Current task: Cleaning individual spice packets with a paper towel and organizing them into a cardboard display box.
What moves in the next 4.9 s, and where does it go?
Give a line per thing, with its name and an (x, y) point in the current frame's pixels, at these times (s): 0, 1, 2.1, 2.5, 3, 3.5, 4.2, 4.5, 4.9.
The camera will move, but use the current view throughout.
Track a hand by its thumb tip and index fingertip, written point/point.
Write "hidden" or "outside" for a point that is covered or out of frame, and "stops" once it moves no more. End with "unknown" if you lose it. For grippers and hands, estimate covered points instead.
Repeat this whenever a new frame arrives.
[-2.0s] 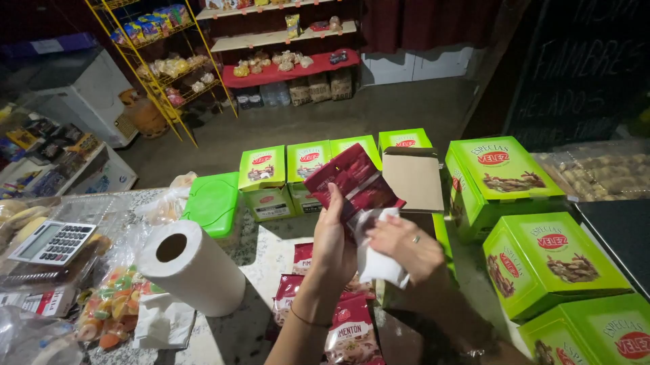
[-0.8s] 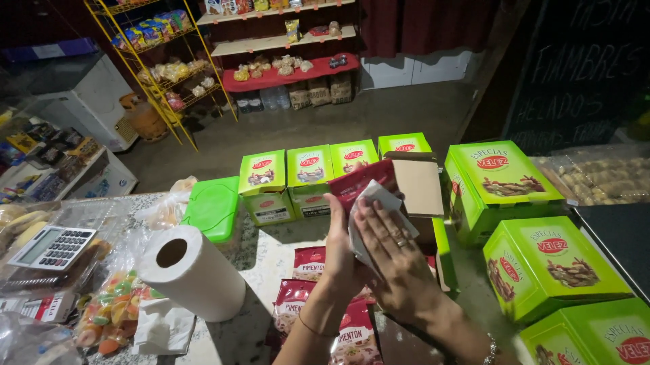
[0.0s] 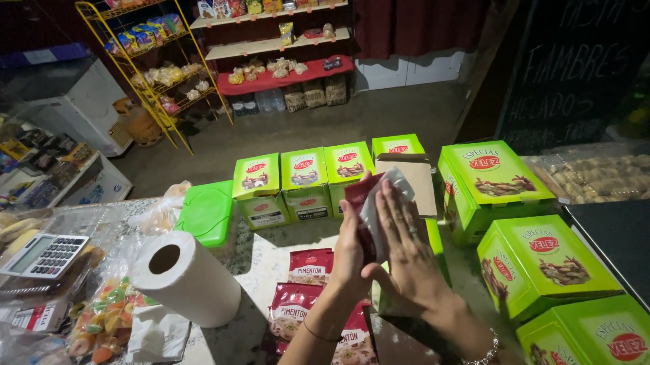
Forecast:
white paper towel sheet: (386, 203) (382, 204) (401, 241) (428, 223) (456, 207) (443, 219) (423, 250) (425, 247) (432, 234)
red pimentón spice packet: (362, 208) (360, 211) (388, 205) (389, 198) (402, 212) (417, 241) (408, 260) (408, 270) (408, 270)
left hand: (346, 204)/(388, 196) (350, 205)/(382, 205) (367, 209)/(379, 175) (380, 215)/(372, 191) (379, 220)/(380, 202) (349, 206)/(352, 189) (346, 207)/(349, 190) (341, 208)/(347, 190) (343, 249)/(348, 232)
right hand: (367, 275)/(380, 195) (368, 274)/(385, 196) (387, 243)/(378, 246) (403, 228)/(414, 235) (429, 202)/(437, 197) (434, 226)/(434, 215) (412, 252)/(416, 238) (417, 250)/(421, 232) (429, 230)/(434, 208)

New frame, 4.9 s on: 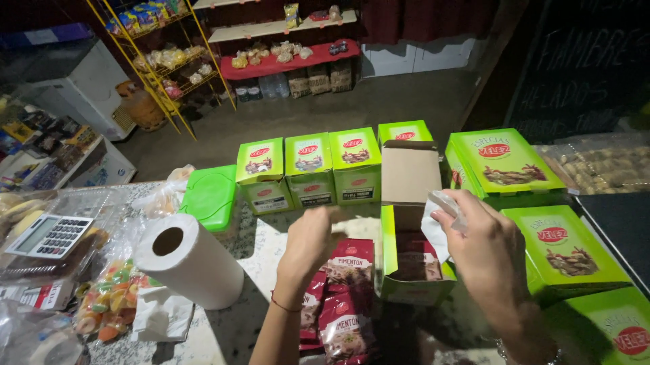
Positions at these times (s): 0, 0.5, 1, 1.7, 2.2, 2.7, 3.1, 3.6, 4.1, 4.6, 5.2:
white paper towel sheet: (440, 223) (421, 222) (380, 236) (411, 233) (422, 210) (394, 211) (377, 232) (381, 234) (430, 191) (392, 192) (374, 205)
red pimentón spice packet: (311, 298) (304, 299) (352, 266) (368, 205) (366, 193) (351, 187) (349, 182) (351, 182) (363, 191) (361, 192) (358, 180)
left hand: (347, 236)/(352, 220) (300, 256)/(307, 269) (354, 246)/(364, 244) (366, 185)/(353, 164) (349, 179)/(366, 187) (339, 178)/(364, 180) (335, 177)/(371, 193) (342, 184)/(361, 195) (342, 178)/(370, 179) (339, 173)/(372, 185) (318, 183)/(388, 190)
right hand: (436, 219)/(443, 196) (442, 230)/(418, 202) (371, 239)/(363, 220) (383, 219)/(387, 204) (394, 213)/(407, 193) (385, 235)/(386, 215) (365, 262)/(360, 241) (397, 294)/(361, 242) (436, 202)/(425, 188) (380, 223)/(384, 184) (342, 281)/(355, 212)

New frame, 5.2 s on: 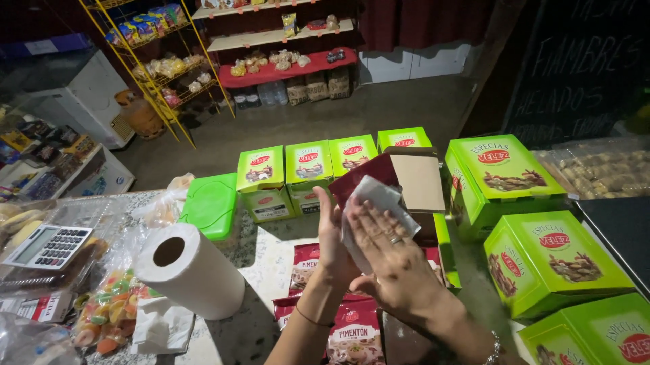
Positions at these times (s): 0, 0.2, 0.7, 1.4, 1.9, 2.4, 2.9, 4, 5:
white paper towel sheet: (376, 211) (385, 207) (381, 206) (379, 207) (401, 187) (401, 192) (382, 214) (431, 217) (394, 226)
red pimentón spice packet: (360, 187) (360, 191) (351, 189) (361, 185) (377, 220) (378, 210) (361, 187) (379, 193) (361, 187)
left hand: (320, 190)/(389, 196) (330, 187)/(374, 177) (318, 187)/(363, 176) (322, 185)/(368, 175) (383, 190)/(402, 176) (375, 196)/(399, 185) (338, 191)/(366, 182) (365, 192)/(383, 188) (347, 193)/(366, 194)
right hand: (344, 289)/(356, 218) (361, 273)/(378, 196) (353, 288)/(365, 205) (345, 304)/(355, 216) (370, 279)/(377, 192) (375, 259)/(394, 179) (364, 253)/(373, 201) (397, 211)/(410, 200) (376, 280)/(376, 237)

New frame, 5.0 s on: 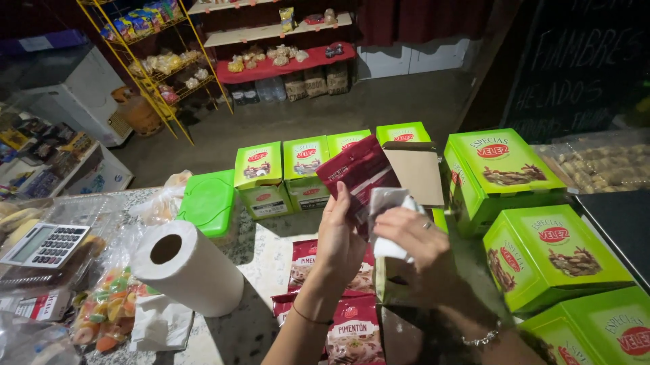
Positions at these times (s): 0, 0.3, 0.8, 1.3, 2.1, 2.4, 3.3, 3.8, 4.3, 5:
white paper towel sheet: (392, 221) (423, 200) (398, 192) (385, 200) (386, 195) (401, 182) (413, 176) (416, 174) (373, 201) (441, 208)
red pimentón spice packet: (360, 182) (359, 186) (361, 185) (351, 178) (358, 176) (377, 190) (393, 225) (385, 205) (350, 178) (401, 186)
left hand: (345, 188)/(364, 190) (338, 182)/(358, 171) (343, 187)/(365, 172) (341, 186)/(364, 176) (338, 185)/(387, 184) (353, 191)/(390, 176) (366, 194)/(401, 179) (392, 208)/(385, 176) (332, 193)/(367, 175) (385, 197)/(372, 177)
right hand: (374, 276)/(374, 232) (418, 208)/(414, 203) (399, 213)/(387, 189) (393, 225)/(367, 205) (380, 234)/(366, 204) (382, 224)/(373, 196) (388, 215)/(384, 181) (400, 210)/(394, 176) (373, 237)/(365, 199) (415, 199)/(431, 187)

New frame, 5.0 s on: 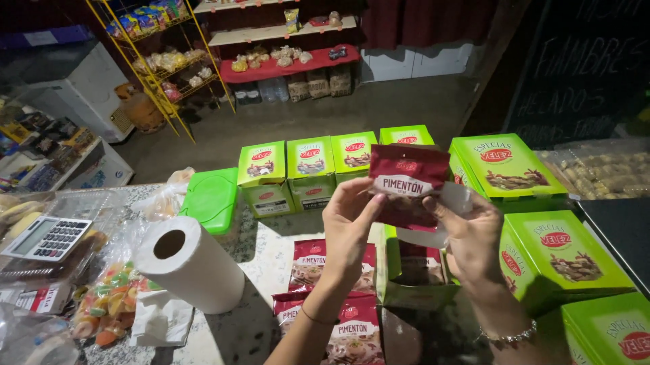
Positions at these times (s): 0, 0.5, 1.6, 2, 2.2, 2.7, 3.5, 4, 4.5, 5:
white paper towel sheet: (445, 211) (466, 197) (434, 246) (443, 204) (446, 200) (442, 191) (424, 220) (393, 225) (377, 244) (434, 201)
red pimentón spice packet: (407, 187) (409, 193) (418, 261) stops
red pimentón spice packet: (364, 271) (364, 271) (364, 271) (354, 266) (356, 268) (350, 240) (371, 199) (354, 189) (355, 185) (368, 191)
left hand: (389, 199)/(377, 177) (396, 205)/(390, 184) (366, 201)/(369, 188) (335, 253)/(331, 242) (346, 259)/(334, 240) (343, 242)/(335, 224) (354, 182)/(373, 191) (325, 172)/(358, 187) (327, 181)/(370, 185) (329, 181)/(376, 179)
right hand: (419, 201)/(434, 189) (433, 194)/(447, 180) (429, 223)/(426, 212) (433, 207)/(450, 174) (439, 202)/(446, 189) (454, 200)/(449, 177) (400, 217)/(412, 201) (389, 233)/(381, 225) (366, 259)/(364, 246) (443, 218)/(424, 189)

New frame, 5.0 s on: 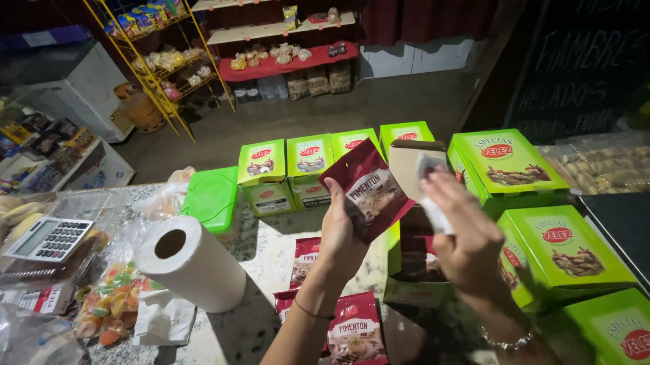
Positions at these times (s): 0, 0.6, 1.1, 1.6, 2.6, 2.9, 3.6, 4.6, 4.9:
white paper towel sheet: (434, 198) (384, 220) (395, 219) (394, 204) (399, 194) (401, 192) (397, 198) (380, 218) (363, 238)
red pimentón spice packet: (368, 190) (353, 181) (351, 180) (376, 181) (387, 228) (389, 227) (387, 215) (364, 189) (349, 189)
left hand: (328, 179)/(376, 177) (314, 185)/(381, 208) (318, 184)/(379, 195) (350, 188)/(394, 184) (369, 199)/(392, 175) (378, 201)/(408, 192) (374, 198)/(400, 193) (332, 189)/(349, 214) (308, 187)/(324, 176)
right hand: (444, 215)/(424, 186) (393, 258)/(356, 227) (396, 252)/(368, 215) (408, 237)/(375, 209) (422, 238)/(378, 197) (422, 235)/(382, 197) (398, 231)/(390, 198) (392, 261)/(358, 225) (392, 273)/(343, 245)

